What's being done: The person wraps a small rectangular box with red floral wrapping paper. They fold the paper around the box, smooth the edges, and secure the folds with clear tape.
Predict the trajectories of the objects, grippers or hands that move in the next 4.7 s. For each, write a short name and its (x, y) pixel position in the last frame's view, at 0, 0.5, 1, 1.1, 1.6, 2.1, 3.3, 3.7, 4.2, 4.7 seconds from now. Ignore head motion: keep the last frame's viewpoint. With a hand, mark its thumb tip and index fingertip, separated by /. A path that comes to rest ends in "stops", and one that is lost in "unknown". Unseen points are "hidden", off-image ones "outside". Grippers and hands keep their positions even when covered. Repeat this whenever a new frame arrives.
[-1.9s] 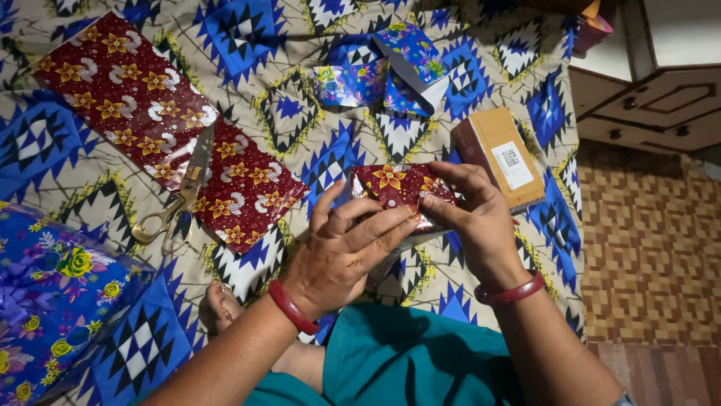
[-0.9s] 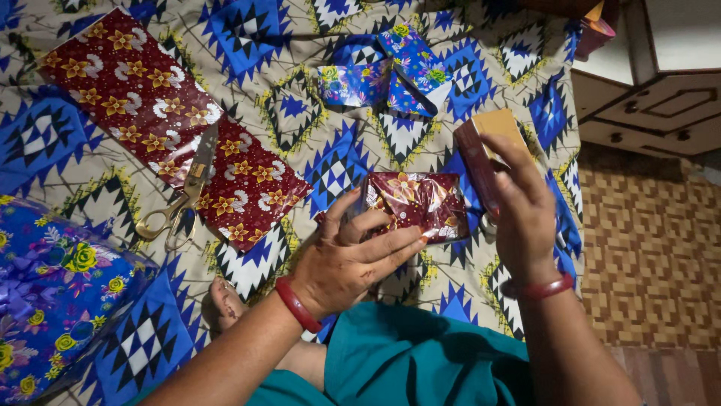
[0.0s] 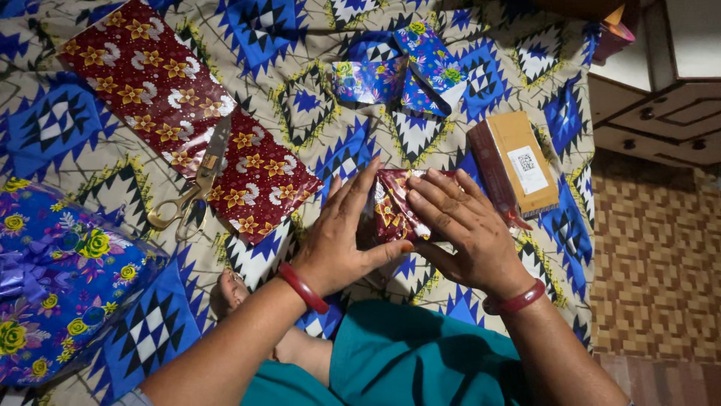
box in red floral wrapping paper: (408, 206) (412, 217) (425, 159) (423, 126) (355, 132) (400, 164) (417, 191) (419, 190) (421, 191) (416, 185)
left hand: (408, 249)/(373, 159) (414, 263)/(392, 169) (422, 322)/(396, 289) (430, 293)/(405, 241) (386, 219)/(344, 172) (377, 225)/(338, 151) (365, 247)/(360, 164) (383, 246)/(359, 148) (396, 245)/(366, 149) (393, 236)/(351, 148)
right hand: (409, 247)/(410, 195) (414, 257)/(417, 215) (511, 168)/(513, 157) (512, 169)/(487, 153) (423, 203)/(411, 208) (389, 232)/(386, 232) (438, 236)/(438, 197) (418, 232)/(423, 200) (431, 238)/(437, 182) (597, 165)/(605, 156)

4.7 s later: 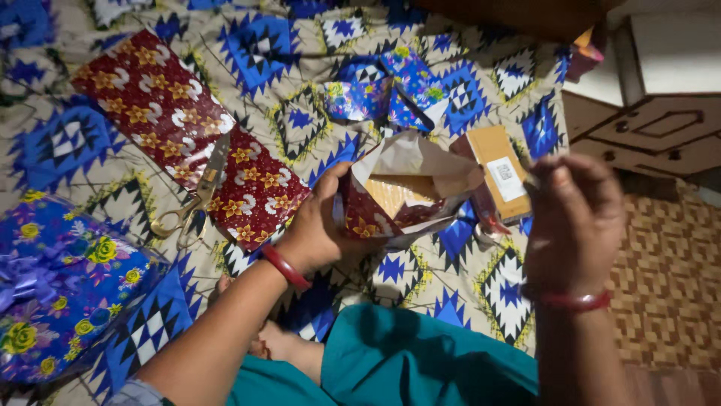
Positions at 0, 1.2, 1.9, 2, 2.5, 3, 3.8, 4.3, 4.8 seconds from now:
box in red floral wrapping paper: (403, 194) (400, 195) (415, 235) (414, 235) (387, 187) (373, 174) (386, 181) (383, 178) (380, 178)
left hand: (381, 243)/(343, 160) (384, 239)/(358, 168) (379, 259)/(375, 186) (378, 257)/(377, 186) (383, 242)/(341, 163) (368, 225)/(331, 161) (373, 237)/(340, 160) (368, 231)/(338, 157) (367, 235)/(338, 158)
right hand: (564, 173)/(571, 164) (368, 217)/(388, 218) (453, 202)/(473, 168) (428, 216)/(439, 181) (513, 167)/(530, 161) (420, 223)/(429, 199) (420, 206)/(432, 194) (433, 212)/(451, 218) (394, 221)/(384, 208)

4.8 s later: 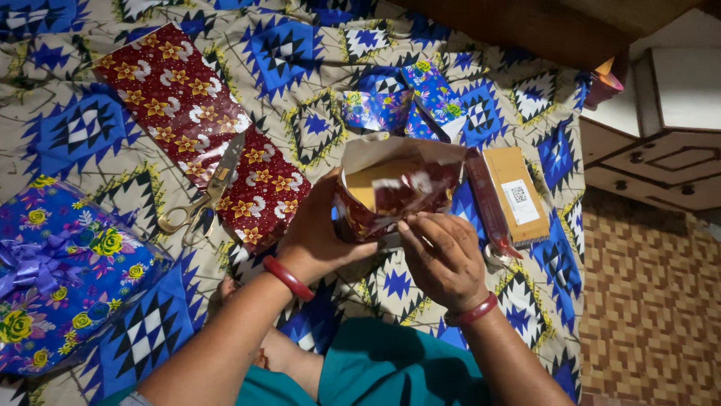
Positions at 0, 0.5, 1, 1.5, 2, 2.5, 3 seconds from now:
box in red floral wrapping paper: (394, 192) (401, 194) (404, 195) (409, 186) stops
left hand: (377, 248)/(352, 169) (383, 249)/(357, 170) (392, 248)/(362, 161) (418, 284)/(433, 229) (392, 282)/(399, 211) (389, 274)/(396, 217) (390, 270)/(395, 217)
right hand: (408, 236)/(399, 223) (385, 246)/(394, 206) (373, 250)/(382, 203) (398, 238)/(391, 198) (416, 243)/(398, 203) (463, 214)/(448, 185) (451, 202)/(455, 201)

